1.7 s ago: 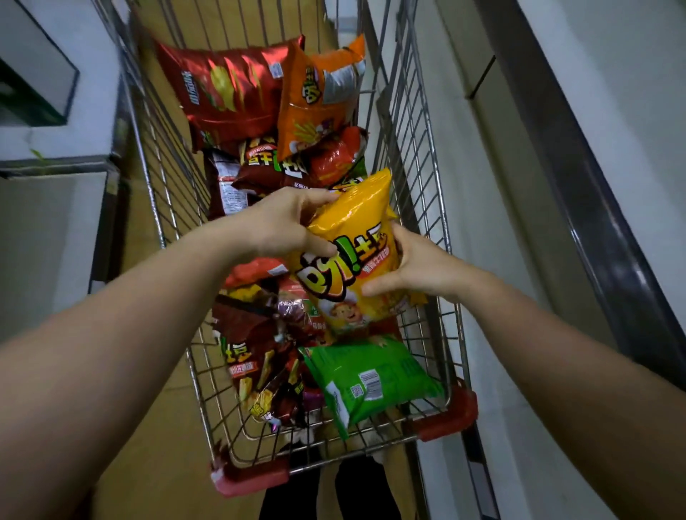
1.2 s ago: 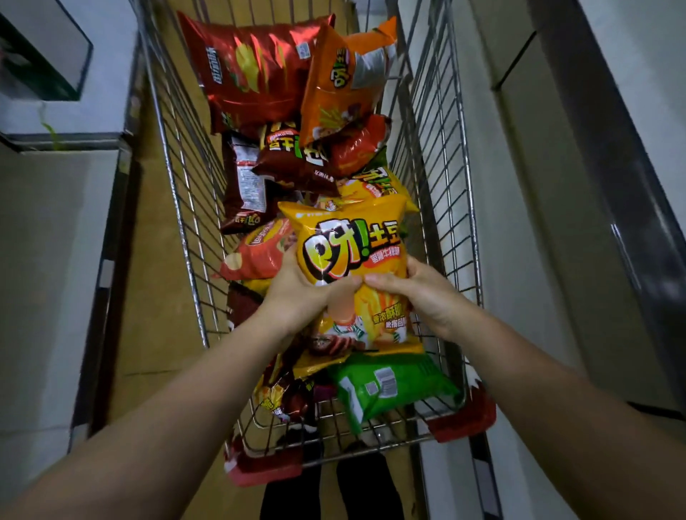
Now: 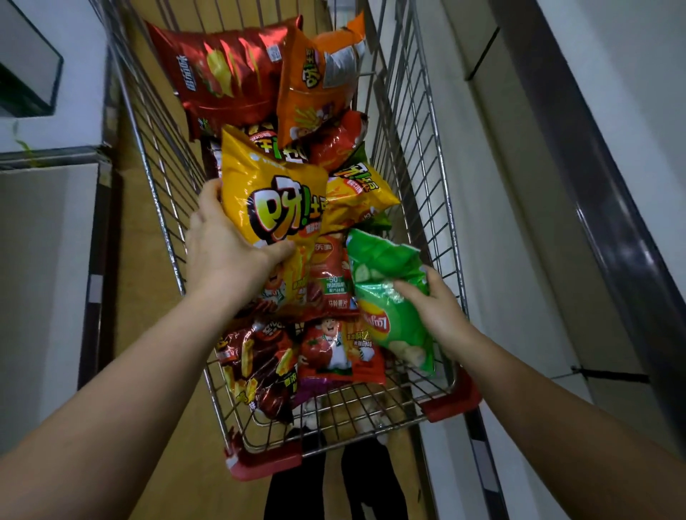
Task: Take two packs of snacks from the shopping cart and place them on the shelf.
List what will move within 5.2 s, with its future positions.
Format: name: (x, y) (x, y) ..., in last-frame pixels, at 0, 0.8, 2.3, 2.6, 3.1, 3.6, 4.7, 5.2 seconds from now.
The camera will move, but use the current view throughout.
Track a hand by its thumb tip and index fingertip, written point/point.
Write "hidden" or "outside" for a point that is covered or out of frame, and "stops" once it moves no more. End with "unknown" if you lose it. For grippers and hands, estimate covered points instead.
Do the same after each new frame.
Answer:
yellow potato stick bag: (273, 225) (291, 256) (265, 192) (267, 196) (257, 112) hidden hidden hidden
green Lay's chip bag: (390, 300) (361, 269) (327, 224) (331, 212) (359, 139) hidden hidden hidden
left hand: (296, 239)/(220, 175) (316, 265)/(249, 210) (287, 205)/(221, 140) (295, 206)/(230, 139) (295, 132)/(180, 28) unknown
right hand: (391, 280)/(399, 265) (364, 256)/(371, 245) (332, 229)/(355, 236) (327, 218)/(335, 222) (340, 148)/(389, 144) unknown

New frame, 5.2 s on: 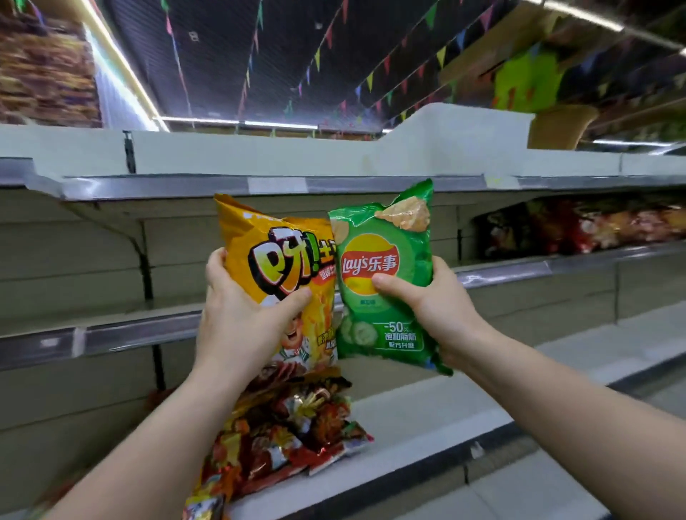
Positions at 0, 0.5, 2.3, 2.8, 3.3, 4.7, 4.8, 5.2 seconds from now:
yellow potato stick bag: (287, 295) (515, 271) (575, 237) (585, 237) (566, 227) (574, 228) hidden hidden
green Lay's chip bag: (386, 279) (593, 261) hidden hidden hidden (561, 235) (561, 235) hidden
left hand: (311, 283)/(226, 235) (515, 262)/(438, 228) (550, 224)/(535, 234) (604, 222)/(564, 234) (551, 217)/(516, 224) (488, 273)/(484, 266) (473, 290)/(468, 283) (381, 431)/(370, 425)
right hand: (368, 281)/(393, 261) (569, 259)/(576, 245) unknown

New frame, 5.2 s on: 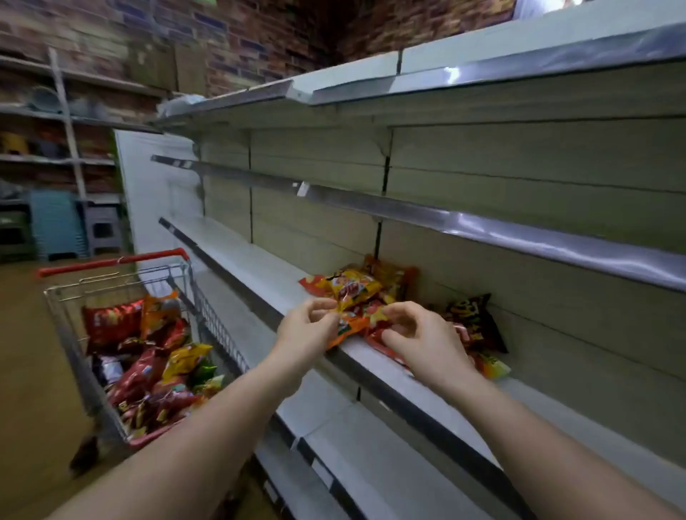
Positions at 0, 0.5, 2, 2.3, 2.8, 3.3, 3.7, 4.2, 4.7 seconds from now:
dark brown potato stick bag: hidden (140, 386) (146, 416) (151, 409) (149, 349) (148, 359) (170, 331) (144, 355) (127, 390)
left hand: (336, 308)/(340, 302) (207, 347)/(205, 343) (146, 391)/(125, 395) (149, 376)/(137, 377) (169, 331)/(133, 345) (159, 343)/(134, 354) (151, 329)/(140, 326) (152, 343)/(139, 351) (139, 367)/(110, 381)
right hand: (382, 328)/(375, 305) (247, 345)/(248, 329) (148, 406)/(148, 400) (152, 396)/(151, 398) (158, 330)/(153, 336) (168, 333)/(162, 330) (171, 322)/(163, 330) (169, 340)/(165, 351) (169, 378)/(176, 384)

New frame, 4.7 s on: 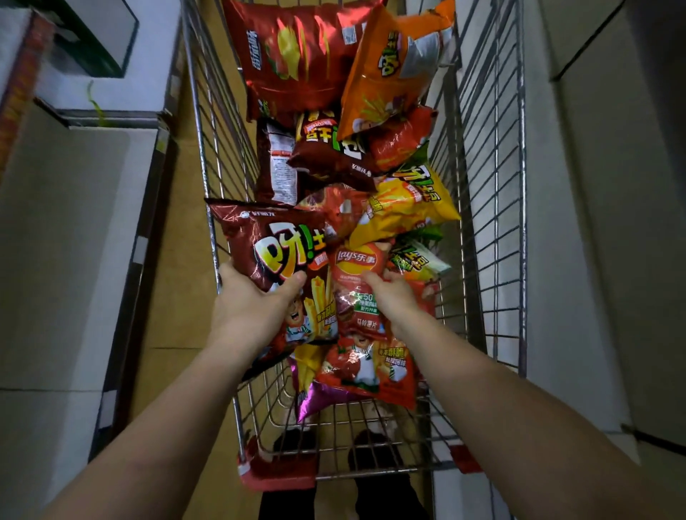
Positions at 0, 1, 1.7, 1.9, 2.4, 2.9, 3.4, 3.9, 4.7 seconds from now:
dark brown potato stick bag: (281, 277) (267, 189) hidden hidden hidden hidden hidden hidden hidden
red Lay's chip bag: (361, 287) (412, 212) hidden hidden hidden hidden hidden hidden hidden
left hand: (302, 269)/(251, 256) (294, 203)/(210, 156) unknown
right hand: (358, 266)/(367, 273) (393, 212)/(436, 187) unknown

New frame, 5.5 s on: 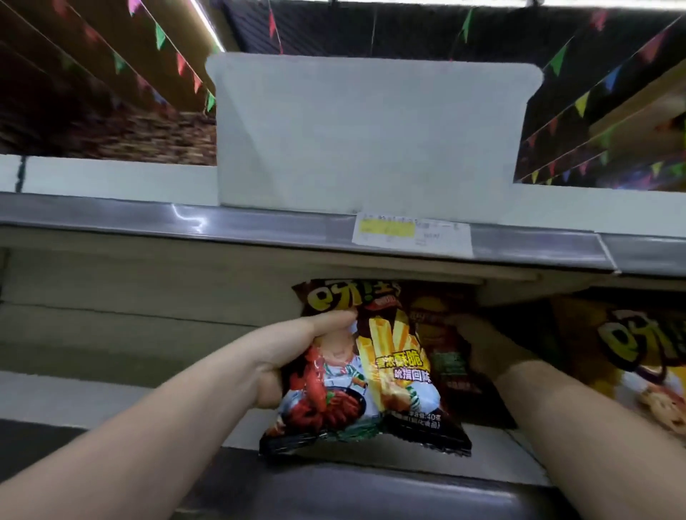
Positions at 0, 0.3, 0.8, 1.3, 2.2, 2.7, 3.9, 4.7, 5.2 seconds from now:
dark brown potato stick bag: (362, 365) (370, 370) (434, 358) (432, 350) (432, 348) (432, 348) hidden hidden hidden
left hand: (367, 328)/(370, 358) (374, 335)/(373, 360) (443, 320)/(429, 346) (435, 341)/(424, 333) (359, 327)/(350, 318) (42, 372)/(35, 359) unknown
right hand: (428, 320)/(425, 321) (434, 324)/(438, 327) (469, 322)/(457, 341) (458, 342)/(458, 337) (415, 342)/(410, 330) (145, 375)/(150, 348) unknown

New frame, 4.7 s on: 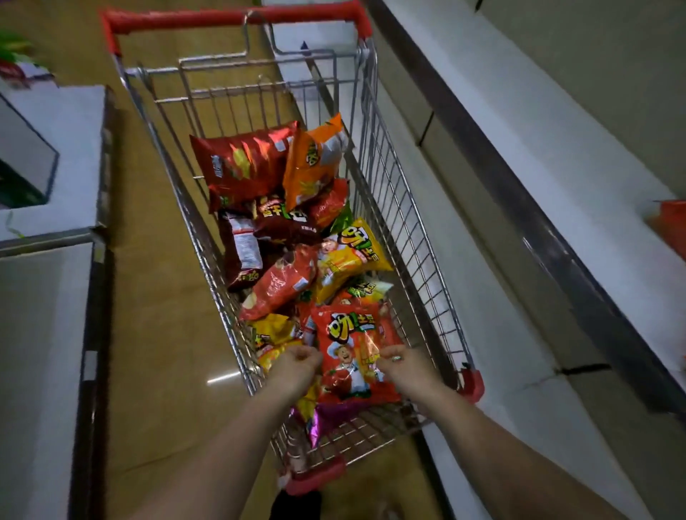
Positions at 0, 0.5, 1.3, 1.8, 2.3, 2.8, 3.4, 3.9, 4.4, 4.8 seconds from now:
red tomato potato stick bag: (354, 352) (353, 350) (346, 353) (320, 302) (319, 285) (299, 275) (296, 133) hidden hidden hidden
yellow potato stick bag: (349, 257) (349, 257) (349, 257) (352, 247) (360, 249) (368, 255) (437, 126) outside hidden hidden
left hand: (320, 350)/(322, 355) (342, 329)/(337, 335) (353, 329)/(337, 339) (327, 300)/(297, 289) (326, 282)/(287, 276) (306, 268)/(266, 257) (309, 124)/(232, 78) unknown
right hand: (373, 360)/(376, 355) (372, 339)/(373, 332) (360, 323)/(362, 326) (350, 250)/(351, 264) (333, 253)/(340, 270) (347, 261)/(371, 252) (399, 124)/(446, 105) unknown

